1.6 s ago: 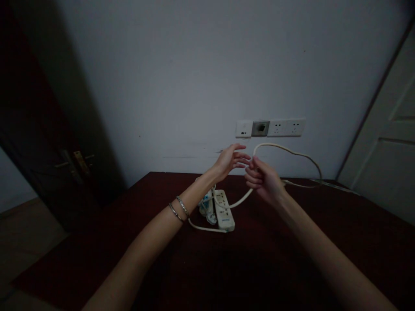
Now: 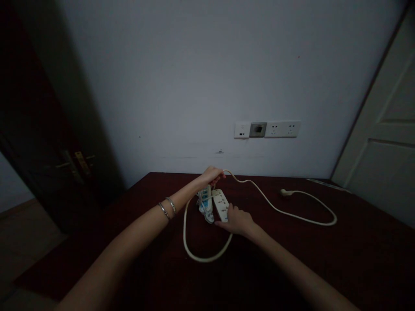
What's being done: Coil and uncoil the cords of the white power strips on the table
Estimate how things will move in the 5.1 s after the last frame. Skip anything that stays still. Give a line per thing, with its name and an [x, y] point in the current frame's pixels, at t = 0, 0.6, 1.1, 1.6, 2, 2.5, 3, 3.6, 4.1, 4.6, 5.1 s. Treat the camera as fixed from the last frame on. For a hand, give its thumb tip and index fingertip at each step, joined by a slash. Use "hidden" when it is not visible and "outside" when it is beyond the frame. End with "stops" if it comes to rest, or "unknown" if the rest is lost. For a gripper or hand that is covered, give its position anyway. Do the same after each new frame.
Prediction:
white power strip with cream cord: [222, 206] [236, 199] [249, 166] [268, 147] [281, 143] [262, 192] [251, 164] [255, 172] [249, 183] [240, 162] [261, 184]
left hand: [222, 174]/[224, 178] [216, 179]/[215, 182] [233, 192]/[236, 190] [289, 253]/[308, 255] [248, 212]/[244, 219] [229, 177]/[227, 179] [242, 169]/[244, 166] [239, 193]/[230, 196] [240, 176]/[241, 179] [226, 165]/[236, 173] [232, 192]/[224, 194]
right hand: [218, 222]/[230, 207] [246, 193]/[253, 201] [268, 161]/[261, 168] [284, 155]/[268, 155] [295, 154]/[278, 154] [285, 188]/[269, 189] [260, 166]/[265, 167] [274, 168]/[256, 172] [255, 181]/[256, 181] [250, 167]/[251, 165] [275, 170]/[261, 174]

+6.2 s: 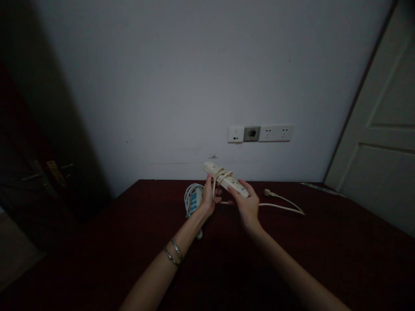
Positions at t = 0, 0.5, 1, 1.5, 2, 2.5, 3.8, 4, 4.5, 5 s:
white power strip with cream cord: [225, 179] [213, 188] [218, 199] [223, 202] [219, 198] [218, 196] [227, 194] [225, 196] [224, 199] [224, 199]
left hand: [210, 174]/[220, 180] [201, 173]/[213, 175] [212, 178]/[229, 183] [217, 182]/[227, 186] [213, 181]/[220, 183] [209, 178]/[217, 179] [216, 186]/[217, 184] [214, 189]/[214, 188] [213, 189]/[214, 186] [213, 186]/[213, 183]
right hand: [230, 188]/[236, 180] [243, 180]/[236, 185] [270, 199]/[271, 192] [267, 181]/[268, 182] [237, 201]/[239, 200] unknown

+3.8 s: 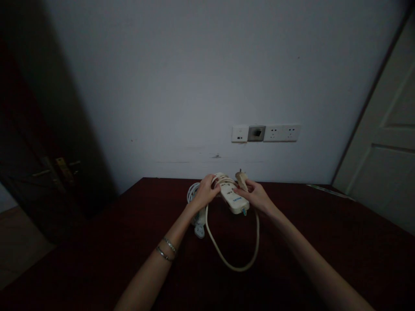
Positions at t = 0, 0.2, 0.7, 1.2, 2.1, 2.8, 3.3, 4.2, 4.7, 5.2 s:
white power strip with cream cord: [231, 194] [229, 196] [228, 200] [228, 200] [233, 213] [233, 219] stops
left hand: [220, 186]/[221, 184] [218, 189]/[217, 188] [217, 189]/[218, 186] [217, 185]/[217, 183] [224, 194]/[225, 193] [224, 201]/[225, 200] [225, 203]/[226, 202] [222, 206]/[221, 204] [224, 204]/[222, 202] [226, 204]/[224, 201]
right hand: [234, 190]/[235, 185] [231, 192]/[234, 188] [231, 195]/[235, 194] [230, 194]/[234, 191] [237, 205]/[233, 208] [236, 210]/[239, 214] [237, 210]/[239, 214] [233, 210]/[237, 213] stops

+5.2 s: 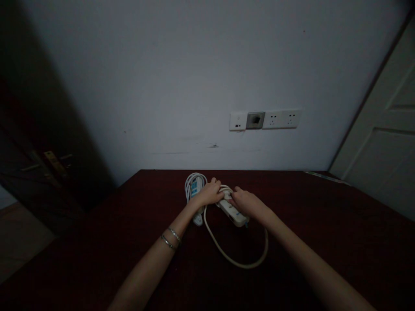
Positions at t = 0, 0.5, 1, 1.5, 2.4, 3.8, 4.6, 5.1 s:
white power strip with cream cord: [232, 208] [230, 208] [230, 208] [230, 210] [230, 211] [230, 209] [230, 206] [231, 199]
left hand: [222, 193]/[220, 190] [222, 193]/[221, 190] [225, 193]/[220, 189] [221, 195]/[221, 193] [219, 199]/[224, 196] [218, 205]/[221, 204] [221, 189]/[221, 192] [226, 178]/[227, 178]
right hand: [229, 200]/[233, 199] [228, 199]/[233, 200] [226, 199]/[232, 199] [226, 200]/[234, 203] [238, 185]/[241, 192] [221, 196]/[225, 194] [226, 189]/[228, 191] [232, 185]/[233, 184]

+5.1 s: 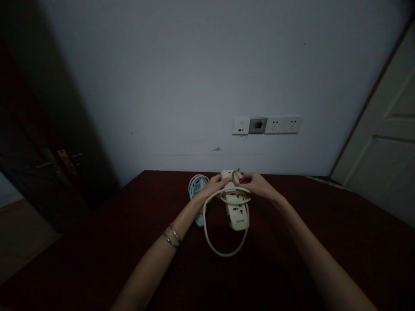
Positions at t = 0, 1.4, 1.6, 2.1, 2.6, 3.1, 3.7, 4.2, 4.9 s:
white power strip with cream cord: [235, 200] [232, 211] [232, 214] [228, 213] [224, 208] [222, 198] [223, 192] [237, 212] [240, 215]
left hand: [230, 179]/[231, 180] [234, 174]/[240, 180] [238, 177]/[242, 182] [234, 178]/[233, 182] [231, 177]/[229, 181] [218, 170]/[218, 174] [212, 168]/[213, 171] [225, 183]/[227, 186] [228, 200]/[228, 199]
right hand: [236, 186]/[237, 186] [262, 152]/[266, 159] [264, 152]/[266, 161] [281, 154]/[286, 162] [292, 149]/[297, 150] [255, 204]/[250, 204] [249, 206]/[245, 204] [254, 206]/[254, 209] [250, 202]/[251, 203]

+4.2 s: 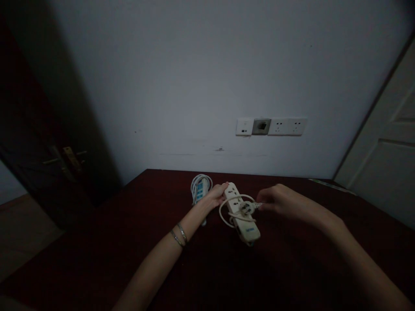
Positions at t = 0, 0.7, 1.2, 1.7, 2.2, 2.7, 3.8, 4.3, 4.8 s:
white power strip with cream cord: [241, 213] [244, 215] [246, 217] [252, 217] [259, 214] [255, 210] [226, 182] [229, 183] [219, 184]
left hand: [228, 183]/[229, 186] [231, 200]/[231, 199] [235, 203]/[233, 204] [240, 200]/[239, 201] [251, 192]/[256, 205] [240, 190]/[245, 199] [231, 175]/[226, 170] [232, 173]/[229, 170] [222, 172]/[220, 171]
right hand: [258, 206]/[258, 209] [253, 202]/[254, 203] [253, 202]/[250, 198] [252, 195]/[252, 196] [254, 190]/[250, 190] [253, 178]/[252, 186] [265, 157]/[261, 163] [241, 190]/[234, 174] [231, 216]/[217, 203]

